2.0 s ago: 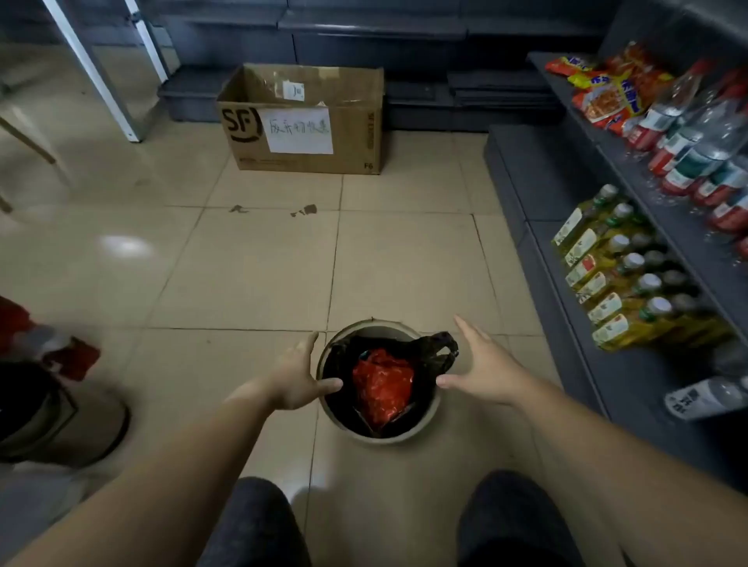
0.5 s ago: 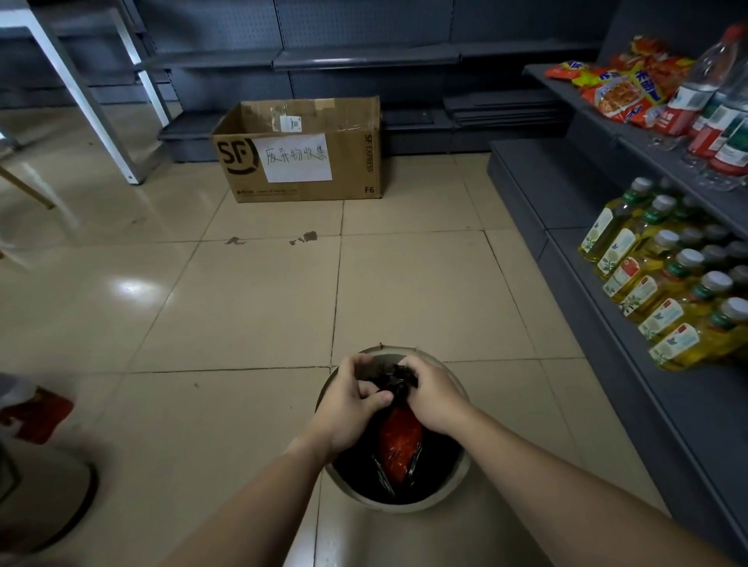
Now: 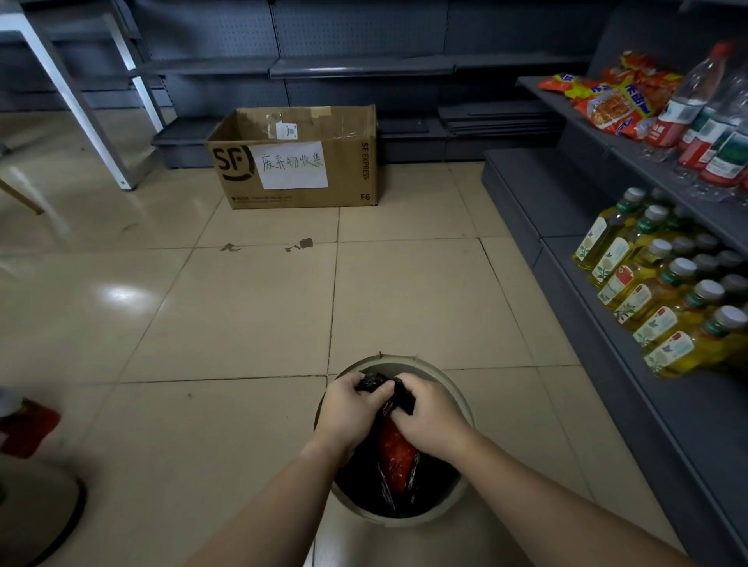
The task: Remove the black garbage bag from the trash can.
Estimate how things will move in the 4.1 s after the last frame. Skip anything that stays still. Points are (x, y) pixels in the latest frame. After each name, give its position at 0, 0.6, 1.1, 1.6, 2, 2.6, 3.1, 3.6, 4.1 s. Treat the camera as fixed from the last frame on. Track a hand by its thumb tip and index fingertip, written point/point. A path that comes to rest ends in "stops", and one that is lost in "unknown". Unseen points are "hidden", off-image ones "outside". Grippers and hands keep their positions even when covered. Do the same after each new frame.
left hand: (394, 386)/(391, 389) (389, 378)/(375, 393) (407, 413)/(394, 397) (394, 410)/(373, 381) (391, 411)/(389, 397) (382, 408)/(382, 422) (376, 413)/(380, 407) (331, 405)/(339, 406) (388, 398)/(396, 384)
right hand: (392, 407)/(386, 397) (393, 385)/(397, 393) (393, 376)/(403, 387) (400, 425)/(387, 371) (402, 411)/(391, 402) (393, 439)/(396, 418) (410, 419)/(406, 419) (468, 454)/(465, 454) (425, 406)/(419, 406)

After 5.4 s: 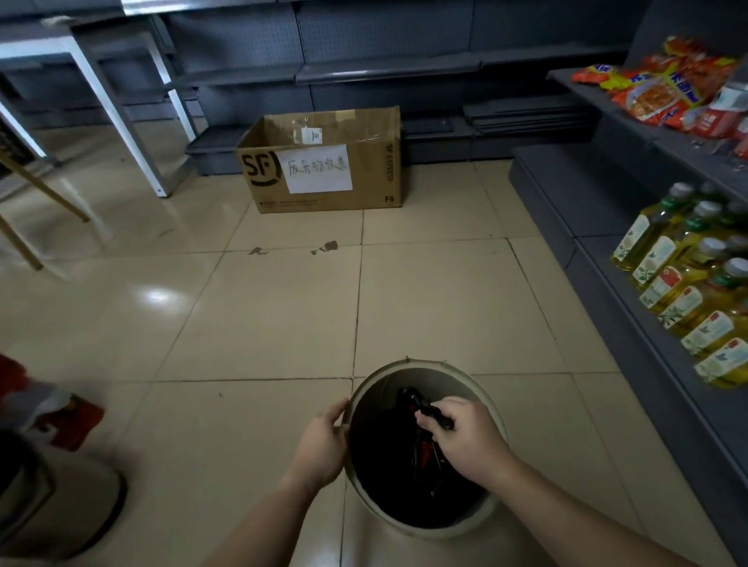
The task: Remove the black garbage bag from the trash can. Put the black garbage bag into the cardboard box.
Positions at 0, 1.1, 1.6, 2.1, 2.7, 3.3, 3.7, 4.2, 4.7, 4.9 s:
black garbage bag: (415, 465) (411, 133) hidden outside outside outside (295, 23) (318, 110) (320, 121) (322, 92)
left hand: (348, 423)/(349, 399) (298, 281)/(297, 277) outside outside outside outside/(264, 3) (287, 43)/(285, 59) (312, 116)/(311, 123) (316, 124)/(316, 125) (317, 92)/(318, 99)
right hand: (416, 415)/(413, 423) (441, 102)/(446, 134) unknown

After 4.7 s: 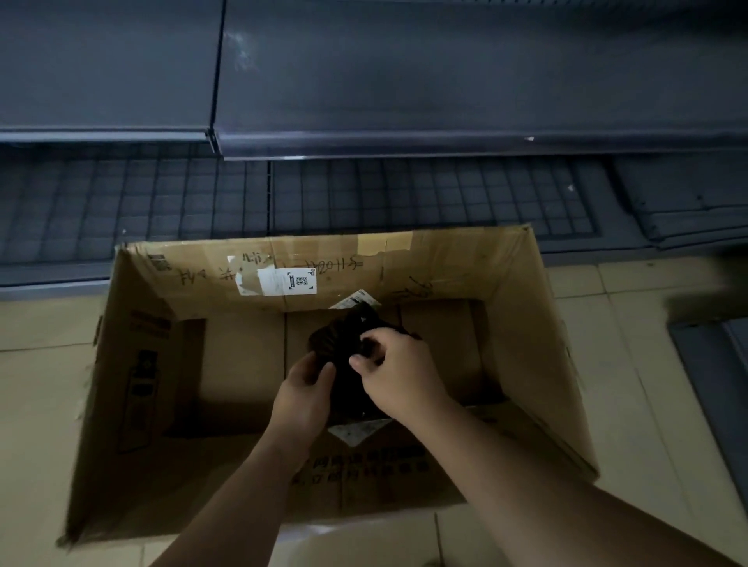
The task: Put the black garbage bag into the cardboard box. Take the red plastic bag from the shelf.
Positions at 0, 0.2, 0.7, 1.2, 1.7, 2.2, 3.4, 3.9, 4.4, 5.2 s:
black garbage bag: (348, 368) (377, 360) hidden hidden hidden hidden hidden hidden hidden hidden
left hand: (330, 366)/(326, 352) (354, 354)/(347, 338) unknown
right hand: (352, 355)/(358, 333) (395, 370)/(414, 325) unknown

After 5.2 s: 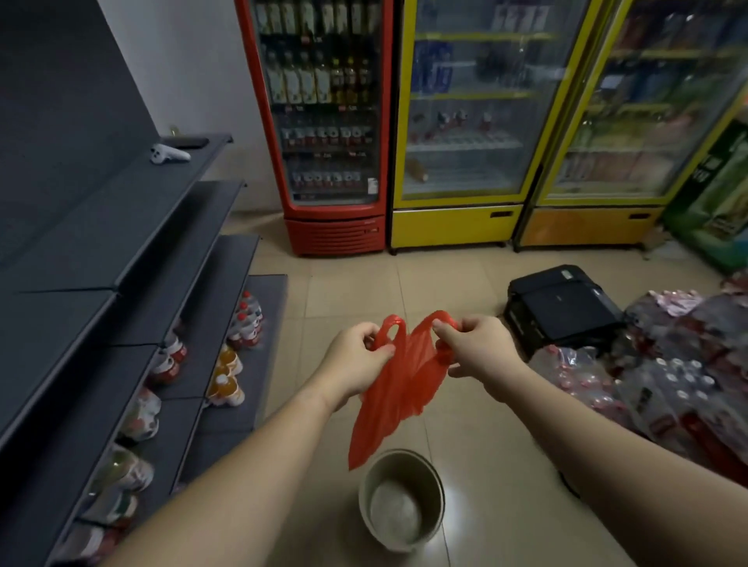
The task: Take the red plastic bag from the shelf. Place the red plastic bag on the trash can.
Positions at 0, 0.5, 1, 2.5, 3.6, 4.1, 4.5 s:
red plastic bag: (397, 386) (409, 459) (407, 500) (406, 505) (406, 507) (402, 519) (406, 530)
left hand: (392, 345)/(394, 346) (382, 435)/(388, 439) (371, 479)/(386, 480) (385, 500)/(369, 486) (377, 493)/(370, 484) (366, 543)/(359, 540) (358, 562)/(352, 561)
right hand: (435, 320)/(439, 339) (438, 420)/(442, 435) (437, 465)/(441, 476) (428, 476)/(431, 457) (437, 485)/(435, 477) (451, 526)/(455, 521) (465, 537)/(466, 536)

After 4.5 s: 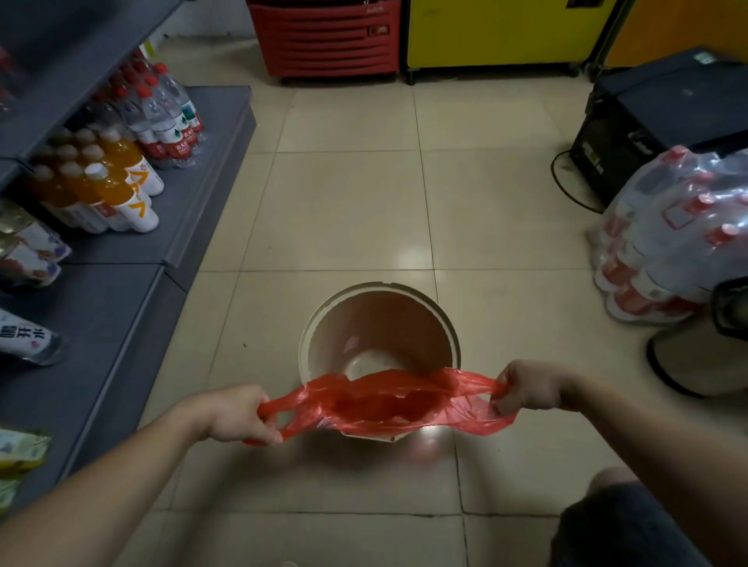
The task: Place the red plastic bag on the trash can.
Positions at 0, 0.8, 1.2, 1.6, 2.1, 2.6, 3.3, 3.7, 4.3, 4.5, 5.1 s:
red plastic bag: (383, 404) (384, 382) (383, 358) (380, 343) (377, 346) (378, 345) (380, 355) (379, 384) (387, 390) (388, 391) (381, 385)
left hand: (279, 444)/(265, 442) (326, 356)/(319, 350) (324, 312)/(317, 324) (323, 283)/(320, 299) (322, 301)/(317, 299) (306, 344)/(307, 321) (294, 366)/(292, 373) (280, 417)/(277, 421) (300, 419)/(291, 413) (304, 395)/(284, 384) (314, 357)/(310, 367)
right hand: (495, 419)/(500, 417) (440, 357)/(440, 336) (435, 309)/(441, 315) (430, 284)/(434, 288) (436, 301)/(439, 290) (448, 326)/(446, 311) (468, 363)/(468, 362) (488, 405)/(483, 407) (478, 400)/(479, 387) (475, 360)/(487, 358) (461, 334)/(461, 339)

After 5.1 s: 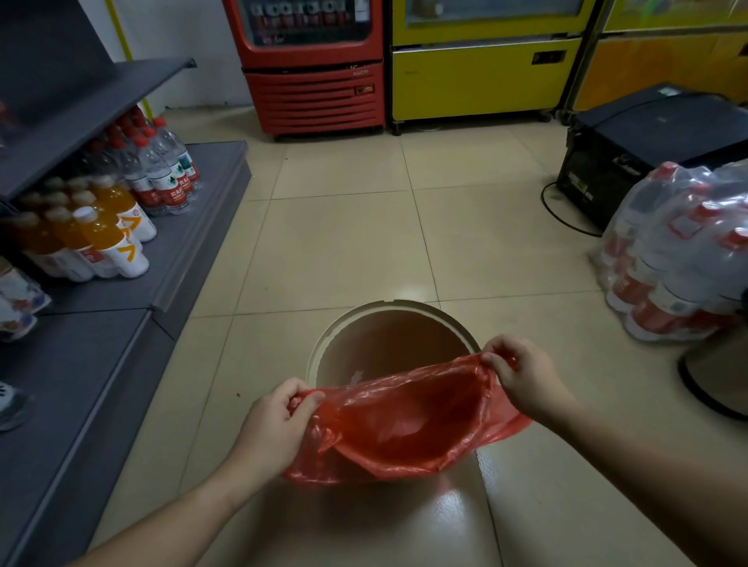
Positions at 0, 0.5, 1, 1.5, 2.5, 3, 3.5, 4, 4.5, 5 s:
red plastic bag: (401, 423) (396, 397) (390, 395) (392, 388) (399, 409) (400, 412) (399, 409) (398, 423) stops
round beige trash can: (395, 386) (395, 386) (395, 386) (395, 386) (396, 403) (398, 408) (398, 408) (397, 425) stops
left hand: (320, 393)/(316, 406) (297, 354)/(303, 362) (324, 339)/(323, 332) (327, 324)/(320, 335) (349, 322)/(349, 328) (350, 334)/(339, 340) (351, 325)/(343, 336) (310, 375)/(309, 392) (297, 398)/(299, 412) (317, 392)/(305, 417)
right hand: (485, 357)/(486, 363) (466, 319)/(463, 325) (445, 322)/(443, 314) (448, 313)/(449, 318) (420, 315)/(421, 320) (420, 317)/(435, 325) (419, 317)/(433, 333) (467, 356)/(465, 384) (474, 383)/(482, 396) (463, 366)/(488, 381)

